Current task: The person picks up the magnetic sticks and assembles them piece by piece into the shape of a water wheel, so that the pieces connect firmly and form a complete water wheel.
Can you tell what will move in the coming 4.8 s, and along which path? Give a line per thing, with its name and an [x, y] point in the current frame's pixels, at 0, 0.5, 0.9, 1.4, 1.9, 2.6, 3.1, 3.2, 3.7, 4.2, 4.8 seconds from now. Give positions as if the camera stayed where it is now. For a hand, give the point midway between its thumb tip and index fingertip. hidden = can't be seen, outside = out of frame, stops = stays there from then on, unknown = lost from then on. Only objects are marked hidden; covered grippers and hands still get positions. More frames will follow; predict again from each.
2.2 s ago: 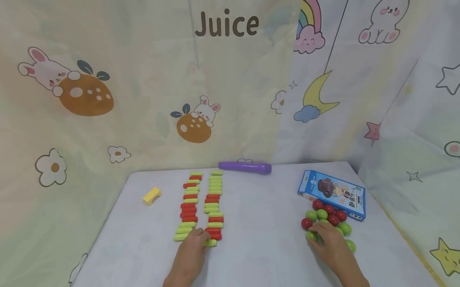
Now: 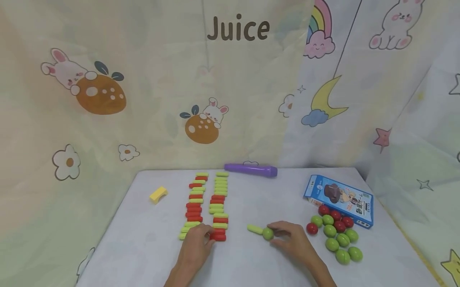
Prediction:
green magnetic ball: [268, 234] [267, 233] [266, 233] [264, 233] [263, 236] [263, 235] [259, 235] [259, 234] [259, 236] [259, 235] [255, 236]
green magnetic stick: [255, 229] [255, 227] [255, 225] [256, 224] [256, 225] [259, 224] [261, 223] [261, 223] [262, 223] [263, 228] [265, 234]
red magnetic stick: [218, 238] [220, 240] [241, 238] [253, 236] [251, 238] [250, 234] [248, 229] [247, 228] [248, 227] [251, 224] [254, 223]
red magnetic stick: [219, 234] [219, 234] [219, 234] [219, 234] [218, 234] [224, 236] [246, 238] [248, 239] [247, 239] [245, 232] [244, 228]
green magnetic stick: [220, 226] [220, 226] [220, 226] [220, 226] [220, 226] [220, 226] [220, 226] [220, 226] [221, 228] [220, 229] [237, 238]
left hand: [218, 240] [221, 245] [242, 242] [253, 240] [220, 234] [225, 240] [246, 242] [247, 243] [230, 230] [220, 231] [237, 240]
right hand: [270, 236] [269, 236] [267, 235] [266, 236] [267, 237] [265, 238] [262, 239] [261, 239] [263, 236] [259, 238] [255, 239]

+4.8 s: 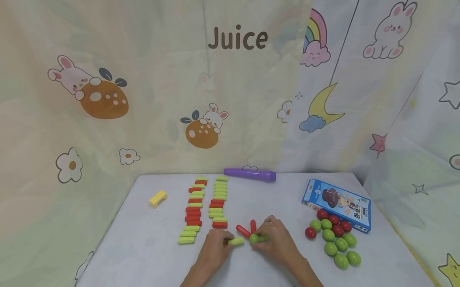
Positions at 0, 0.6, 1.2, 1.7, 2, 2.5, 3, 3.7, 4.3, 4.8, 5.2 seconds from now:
green magnetic stick: [264, 238] [265, 237] [265, 240] [262, 242] [261, 244] [262, 249] [258, 252] [253, 253] [250, 253] stops
red magnetic stick: [253, 226] [254, 227] [257, 228] [259, 230] [258, 234] [261, 234] [263, 237] [263, 242] stops
red magnetic stick: [243, 231] [242, 230] [244, 228] [247, 227] [249, 227] [250, 227] [255, 228] [259, 230] stops
green magnetic stick: [236, 242] [239, 242] [239, 239] [239, 235] [239, 233] [240, 232] [243, 229] [248, 227] [250, 226] stops
red magnetic stick: [220, 226] [223, 226] [221, 228] [234, 243] [239, 243] [238, 241] [237, 236] [239, 231] [240, 229] stops
green magnetic stick: [220, 220] [220, 220] [220, 220] [220, 220] [220, 220] [221, 220] [222, 223] [223, 231] [228, 237] [233, 240] [239, 240]
left hand: [236, 244] [229, 234] [221, 233] [233, 247] [239, 247] [223, 226] [221, 230] [219, 236] [227, 243] [231, 244] [237, 244]
right hand: [254, 242] [259, 239] [258, 244] [256, 246] [255, 247] [264, 237] [260, 242] [260, 247] stops

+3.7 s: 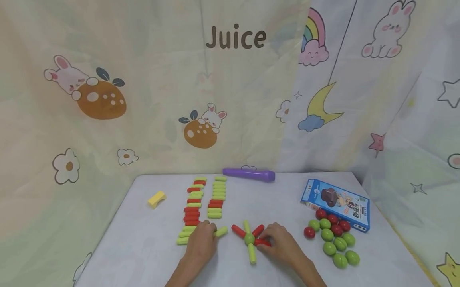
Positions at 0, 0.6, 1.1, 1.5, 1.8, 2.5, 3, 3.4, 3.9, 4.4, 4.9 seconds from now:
red magnetic stick: [258, 230] [259, 231] [259, 231] [259, 232] [260, 230] [260, 231] [260, 231] [259, 230] [262, 230] [266, 231] [267, 233]
green magnetic stick: [247, 227] [249, 226] [249, 226] [250, 225] [249, 225] [250, 225] [250, 225] [248, 225] [251, 225] [256, 224] [259, 225]
red magnetic stick: [238, 231] [239, 229] [239, 229] [241, 228] [240, 228] hidden hidden hidden hidden hidden [246, 222]
green magnetic stick: [221, 231] [227, 238] [231, 240] [238, 240] [238, 242] hidden hidden hidden hidden hidden hidden
green magnetic ball: [340, 260] [340, 260] [340, 260] [340, 260] [340, 260] [338, 259] [297, 255] [276, 249] [278, 251] [280, 254] [278, 259]
green magnetic ball: [329, 248] [329, 248] [329, 248] [329, 248] [329, 248] [329, 248] [329, 248] [329, 248] [320, 245] [301, 241] [282, 229]
left hand: [218, 237] [226, 243] [230, 244] [236, 244] [235, 244] [250, 240] [253, 241] [252, 240] [255, 240] [259, 239] [259, 240]
right hand: [259, 247] [259, 248] [259, 248] [258, 248] [283, 239] [331, 260] [296, 258] [275, 250] [308, 241] [298, 243] [281, 231]

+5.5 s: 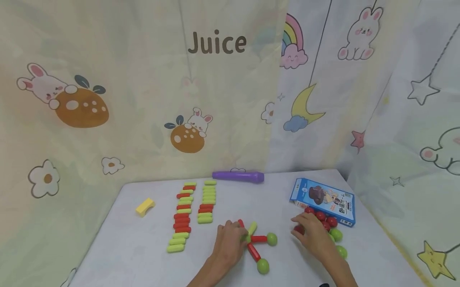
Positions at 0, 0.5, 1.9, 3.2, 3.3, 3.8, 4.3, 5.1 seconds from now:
green magnetic stick: hidden hidden [235, 239] [234, 229] [235, 229] [237, 225] [238, 225] [242, 223]
red magnetic stick: [254, 252] [249, 254] [243, 251] [232, 244] [233, 243] [231, 238] [231, 238] [234, 235]
red magnetic stick: [259, 238] [259, 244] [255, 253] [244, 252] [243, 252] [240, 249] stops
green magnetic stick: [252, 228] [256, 233] [259, 240] [255, 247] stops
red magnetic stick: [241, 224] [246, 226] [253, 230] [257, 236] [258, 236] [257, 237] stops
green magnetic stick: hidden hidden [240, 229] [246, 226] [247, 225] [249, 225] [250, 225] [255, 225]
green magnetic ball: [263, 266] [254, 271] [241, 272] [221, 250] [220, 248] [218, 240] [218, 238] [221, 235]
green magnetic ball: [272, 238] [273, 250] [265, 266] [244, 270] [243, 269] [236, 265] [234, 264] [235, 261]
red magnetic ball: [299, 230] [284, 232] [273, 239] [267, 257] [266, 258] [261, 260] stops
green magnetic ball: [302, 223] [302, 223] [302, 223] [272, 235] [270, 235] [270, 240] [270, 241] [273, 243]
green magnetic ball: [316, 231] [316, 231] [316, 231] [316, 231] [316, 231] [310, 232] [305, 232] [261, 216]
left hand: [250, 241] [249, 242] [247, 254] [228, 252] [227, 251] [224, 241] [223, 239] [229, 241]
right hand: [292, 229] [284, 234] [267, 244] [274, 236] [272, 237] [301, 222] [303, 234] [263, 218]

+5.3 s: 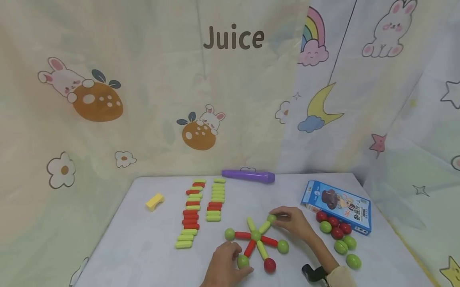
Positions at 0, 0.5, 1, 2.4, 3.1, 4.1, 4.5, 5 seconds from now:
green magnetic stick: [251, 223] [257, 225] [257, 225] [259, 227] [259, 227] [262, 232] stops
red magnetic stick: [243, 235] [244, 231] [245, 231] [244, 231] [244, 231] [247, 233] [247, 233] [250, 227]
red magnetic stick: [249, 248] [244, 245] [244, 243] [243, 244] [243, 244] [243, 246] [243, 247] [241, 237]
green magnetic stick: [262, 250] [255, 253] [255, 253] [255, 253] [255, 253] [252, 258] [252, 258] [245, 250]
red magnetic stick: [269, 241] [266, 249] [266, 250] [265, 251] [265, 251] [264, 258] [264, 258] [256, 254]
green magnetic stick: [264, 226] [268, 235] [268, 235] [269, 237] [269, 237] [270, 245] [271, 247] [268, 248]
green magnetic ball: [230, 234] [233, 224] [233, 224] [234, 224] [234, 224] [239, 223] [239, 223] [246, 216]
green magnetic ball: [243, 261] [232, 252] [231, 248] [231, 248] [230, 249] [230, 248] [230, 246] [228, 232]
red magnetic ball: [270, 265] [255, 269] [254, 269] [253, 270] [253, 270] [246, 273] [247, 274] [235, 261]
green magnetic ball: [282, 246] [278, 261] [277, 262] [276, 266] [276, 266] [273, 274] [272, 276] [258, 273]
green magnetic ball: [272, 218] [280, 232] [280, 233] [281, 236] [281, 236] [284, 246] [284, 248] [281, 256]
green magnetic ball: [326, 227] [326, 227] [326, 227] [261, 216] [261, 216] [266, 222] [267, 223] hidden
green magnetic stick: [213, 218] [213, 218] [213, 218] [213, 218] [213, 219] [232, 231] [235, 235] [237, 224]
left hand: [249, 261] [238, 255] [237, 250] [229, 241] [211, 221] [233, 238] [236, 245] [230, 231]
right hand: [273, 219] [290, 229] [328, 231] [270, 215] [278, 236] [280, 246] [280, 249] [258, 237]

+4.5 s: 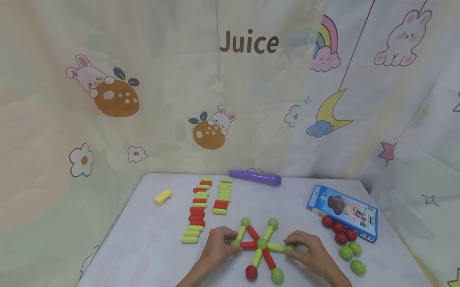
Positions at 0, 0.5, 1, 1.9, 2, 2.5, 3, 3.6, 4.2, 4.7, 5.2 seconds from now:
green magnetic stick: [268, 233] [269, 234] [270, 236] [271, 239] [271, 239] [271, 240] [271, 254] stops
red magnetic stick: [253, 233] [256, 227] [255, 225] [262, 227] [263, 227] [263, 228] [269, 238] stops
red magnetic stick: [249, 246] [247, 236] [247, 235] [251, 233] [251, 233] [251, 232] [257, 230] stops
green magnetic stick: [257, 257] [250, 249] [250, 248] [251, 247] [250, 247] [250, 246] [247, 237] stops
red magnetic stick: [269, 258] [262, 254] [261, 254] [260, 254] [260, 254] [258, 255] [247, 249] stops
green magnetic stick: [276, 247] [273, 249] [272, 250] [273, 254] [272, 254] [272, 255] [259, 259] stops
green magnetic ball: [245, 222] [252, 216] [253, 215] [261, 216] [262, 216] [263, 216] [278, 229] [280, 233] [281, 234] [283, 237] [284, 238]
green magnetic ball: [236, 245] [234, 230] [235, 230] [240, 225] [240, 225] [241, 225] [254, 218] [259, 219] stops
red magnetic ball: [252, 273] [240, 259] [240, 257] [238, 252] [238, 251] [237, 249] [235, 231] stops
green magnetic ball: [277, 276] [263, 272] [262, 272] [257, 272] [256, 271] [255, 271] [234, 255] [233, 250] [233, 250] [233, 250] [234, 255]
green magnetic ball: [290, 250] [286, 257] [284, 259] [285, 267] [284, 268] [283, 269] [258, 277] [252, 275] stops
green magnetic ball: [273, 224] hidden hidden hidden hidden hidden hidden [282, 269] stops
green magnetic stick: [241, 234] [244, 223] [244, 223] [251, 221] [251, 221] [253, 220] [266, 224] [270, 227] stops
green magnetic stick: [220, 211] [220, 211] [221, 211] [233, 232] [235, 233] [240, 237] [245, 225] [249, 224] stops
red magnetic stick: [221, 206] [221, 206] [221, 206] [221, 206] [221, 206] [221, 206] [221, 206] [221, 208] [224, 220] [232, 234] [234, 237]
left hand: [242, 243] [237, 229] [218, 214] [232, 239] [235, 240] [244, 246] [239, 233] [221, 209] [225, 224] [232, 241] [233, 245]
right hand: [285, 250] [264, 237] [257, 242] [261, 244] [261, 244] [261, 245] [264, 248] [277, 240] [276, 242] [278, 245] [277, 247]

